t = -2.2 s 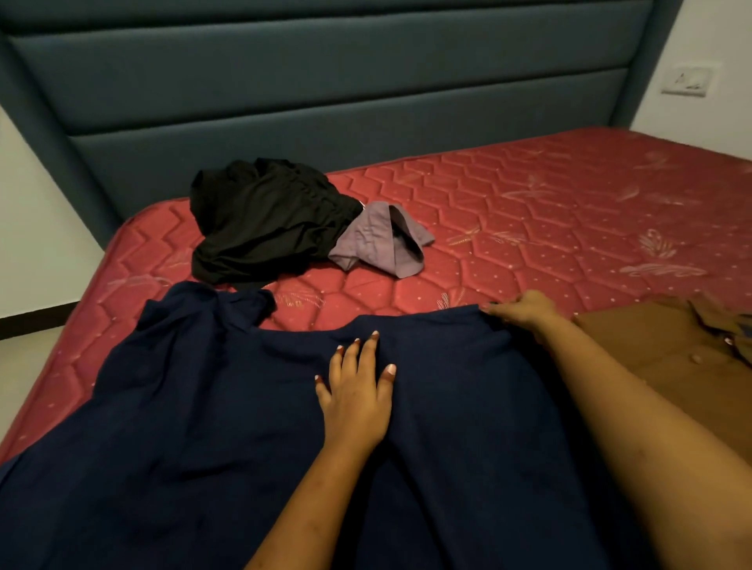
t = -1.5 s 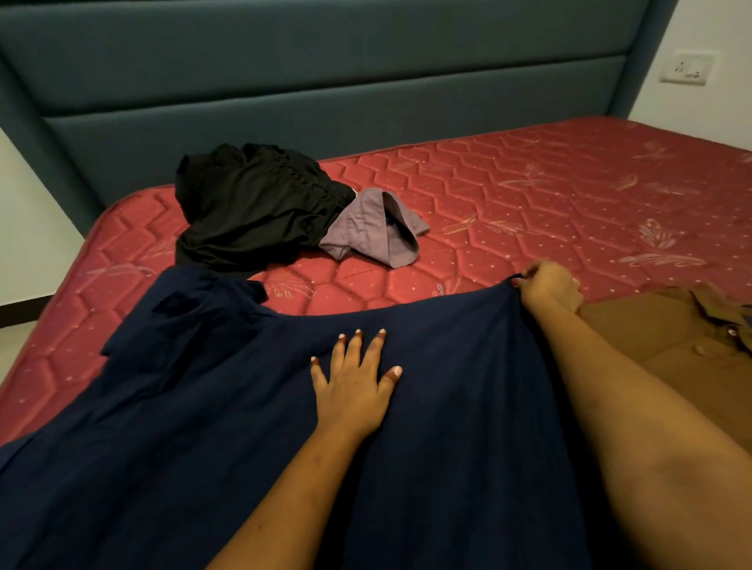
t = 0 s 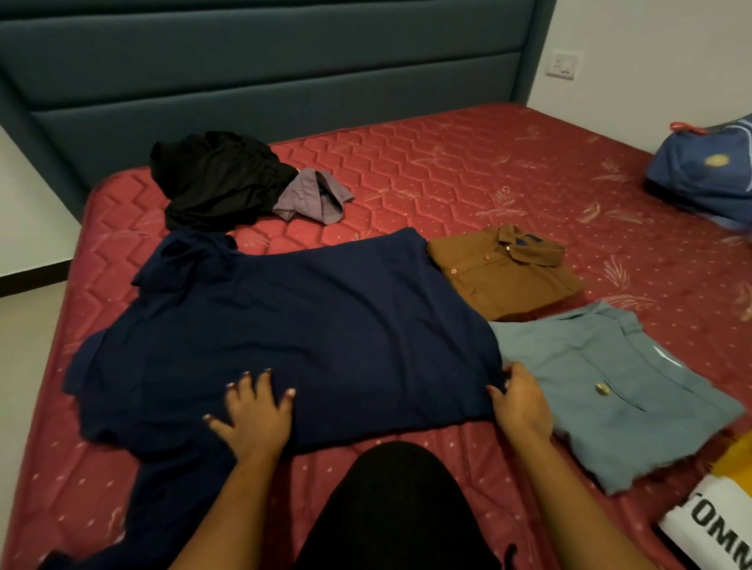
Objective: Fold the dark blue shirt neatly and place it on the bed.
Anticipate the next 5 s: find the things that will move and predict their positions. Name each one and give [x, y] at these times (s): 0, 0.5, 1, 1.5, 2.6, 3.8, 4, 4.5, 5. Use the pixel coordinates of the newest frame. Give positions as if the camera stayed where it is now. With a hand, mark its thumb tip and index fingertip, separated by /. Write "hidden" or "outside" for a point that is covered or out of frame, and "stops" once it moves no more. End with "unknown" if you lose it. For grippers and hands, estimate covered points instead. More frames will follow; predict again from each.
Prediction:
dark blue shirt: [282, 341] [274, 355] [279, 346] [281, 345] [291, 363] [262, 318] [264, 320] [271, 322] [278, 319]
left hand: [293, 390]/[268, 370] [182, 442]/[150, 415] [352, 411]/[350, 376] [374, 422]/[366, 380] [163, 521]/[152, 448] [331, 348]/[325, 324] [375, 364]/[370, 325] [348, 356]/[372, 316] [243, 380]/[250, 345]
right hand: [490, 387]/[504, 373] [489, 390]/[497, 365] [500, 399]/[506, 394] [508, 393]/[516, 394] [379, 432]/[381, 419] [432, 309]/[432, 281] [463, 320]/[484, 319] [466, 321]/[467, 293] [351, 368]/[319, 325]

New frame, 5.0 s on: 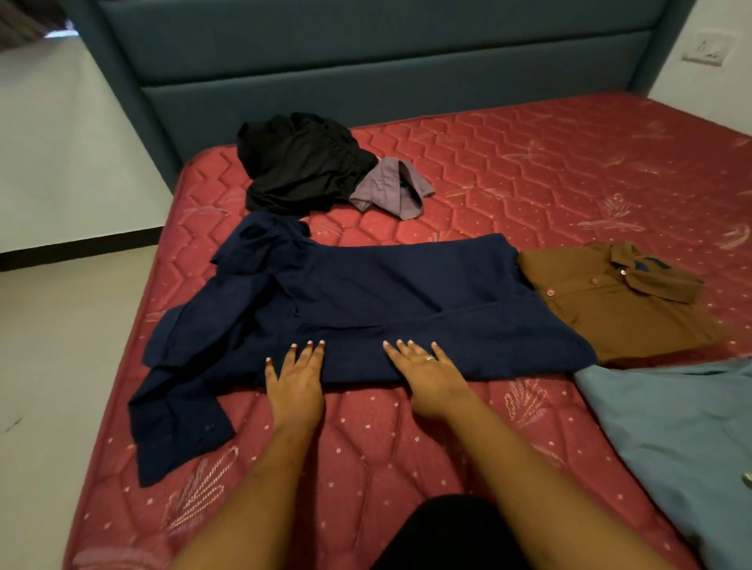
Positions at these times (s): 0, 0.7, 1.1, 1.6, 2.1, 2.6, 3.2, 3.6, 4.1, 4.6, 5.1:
dark blue shirt: [347, 320] [330, 321] [304, 349] [278, 361] [296, 353] stops
left hand: [304, 378]/[314, 341] [187, 374]/[198, 340] [123, 459]/[135, 410] [69, 412]/[35, 375] [141, 465]/[156, 438] [144, 436]/[142, 407] [119, 457]/[133, 439] [232, 451]/[232, 439] [354, 447]/[375, 394] [384, 375]/[390, 347] [307, 380]/[287, 348]
right hand: [418, 386]/[388, 332] [248, 382]/[219, 346] [196, 432]/[162, 392] [170, 439]/[152, 406] [334, 380]/[321, 365] [391, 358]/[356, 359] [426, 356]/[430, 345] [375, 352]/[394, 325] [412, 371]/[398, 332] [436, 333]/[437, 293] [471, 344]/[479, 316]

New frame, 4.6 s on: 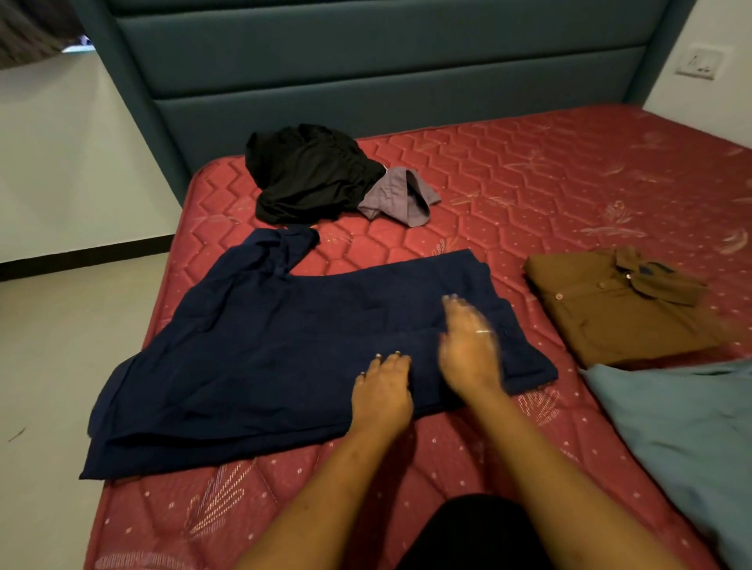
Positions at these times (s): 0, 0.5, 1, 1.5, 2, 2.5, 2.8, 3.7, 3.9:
dark blue shirt: [311, 358] [313, 358] [299, 365] [293, 358] [317, 367] [286, 364] [293, 383] [301, 386] [303, 378]
left hand: [401, 378]/[406, 351] [327, 383]/[304, 352] [174, 429]/[168, 397] [154, 395]/[132, 366] [339, 303]/[336, 273] [304, 298]/[303, 301] [300, 389]/[310, 381] [333, 351]/[291, 325] [381, 365]/[362, 330]
right hand: [451, 337]/[452, 298] [484, 348]/[491, 320] [176, 437]/[192, 395] [234, 381]/[249, 350] [397, 285]/[398, 264] [478, 298]/[467, 290] [502, 367]/[490, 353] [512, 292]/[523, 297] [499, 303]/[519, 295]

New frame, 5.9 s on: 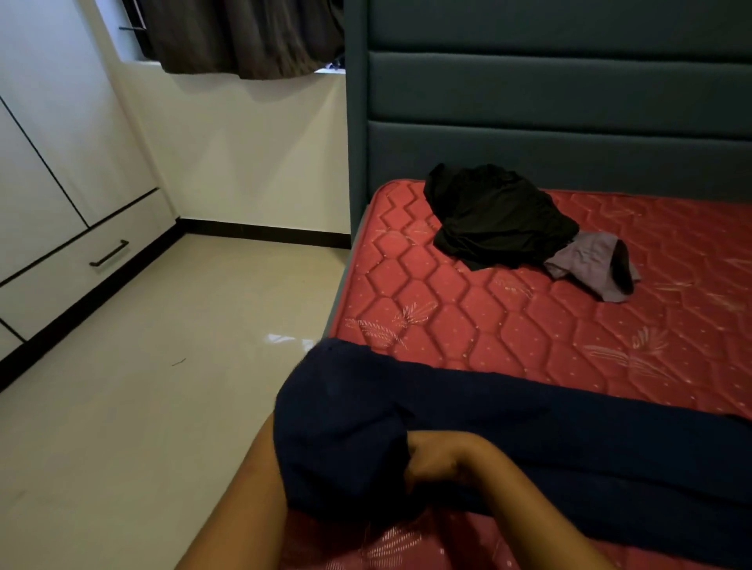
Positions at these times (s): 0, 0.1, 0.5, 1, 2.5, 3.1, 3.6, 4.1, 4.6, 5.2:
dark blue shirt: [493, 447] [495, 451] [477, 446] [475, 444] [464, 437] [494, 442] [478, 443] [517, 459] [499, 486] [519, 456]
right hand: [412, 482]/[387, 474] [426, 452]/[390, 450] [376, 421]/[367, 419] [433, 372]/[424, 368] [747, 422]/outside [588, 407]/[576, 386] [687, 432]/[722, 423] [405, 525]/[391, 480] outside [633, 414]/[620, 446]

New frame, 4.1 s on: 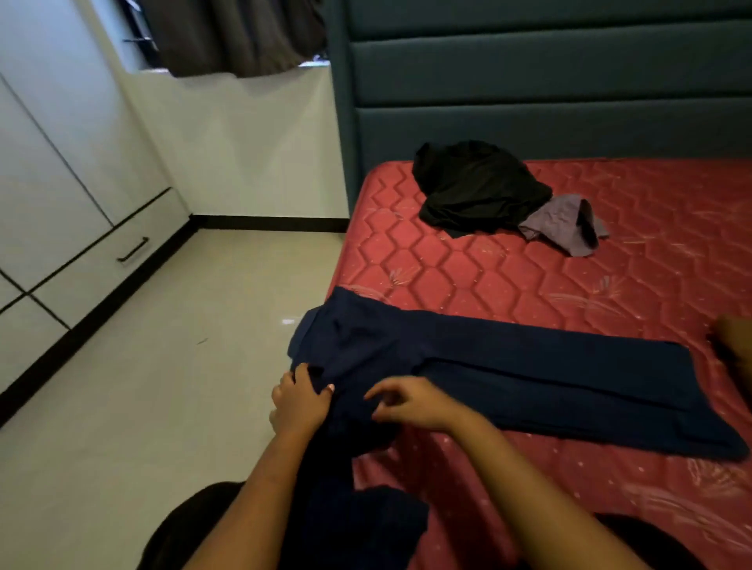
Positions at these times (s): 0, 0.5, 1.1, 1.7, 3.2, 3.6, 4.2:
dark blue shirt: [470, 376] [447, 388] [472, 374] [475, 371] [471, 372] [466, 374] [457, 376]
left hand: [329, 386]/[306, 370] [304, 449]/[304, 449] [410, 370]/[407, 337] [472, 376]/[460, 345] [357, 307]/[353, 310] [425, 322]/[425, 306] [451, 338]/[445, 313]
right hand: [377, 423]/[369, 396] [343, 492]/[327, 484] [561, 333]/[559, 364] [567, 370]/[547, 345] [386, 336]/[388, 316] [403, 343]/[404, 315] [572, 351]/[587, 334]

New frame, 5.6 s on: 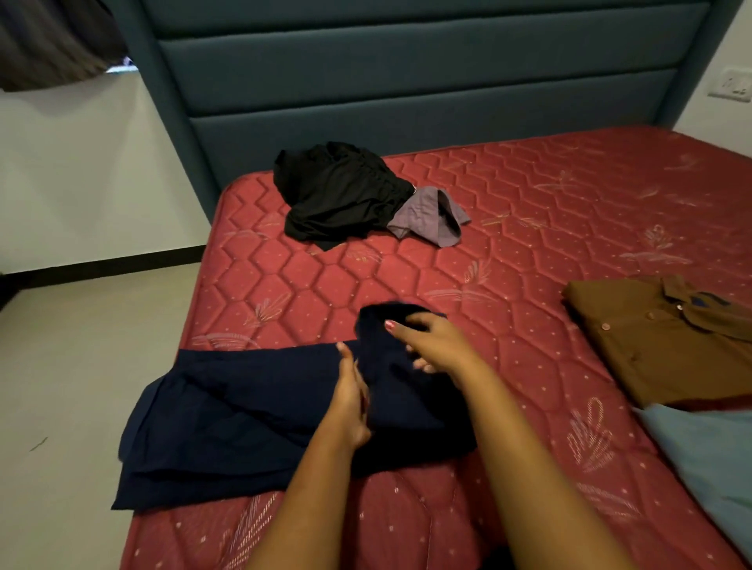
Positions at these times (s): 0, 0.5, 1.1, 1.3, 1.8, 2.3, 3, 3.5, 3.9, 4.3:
dark blue shirt: [303, 417] [304, 414] [300, 417] [309, 416] [238, 421] [211, 417] [225, 426] [213, 422] [250, 321] [324, 405]
left hand: [350, 343]/[390, 350] [372, 378]/[363, 345] [409, 394]/[377, 363] [410, 399]/[372, 358] [218, 320]/[258, 332] [164, 387]/[173, 382] [228, 395]/[212, 369] [223, 399]/[192, 408] [198, 340]/[213, 335] [232, 414]/[233, 411]
right hand: [389, 327]/[400, 318] [378, 379]/[381, 357] [423, 358]/[433, 337] [441, 366]/[470, 343] [282, 320]/[301, 299] [181, 422]/[192, 374] [255, 393]/[272, 358] [246, 392]/[265, 380] [204, 334]/[166, 306] [269, 460]/[266, 444]

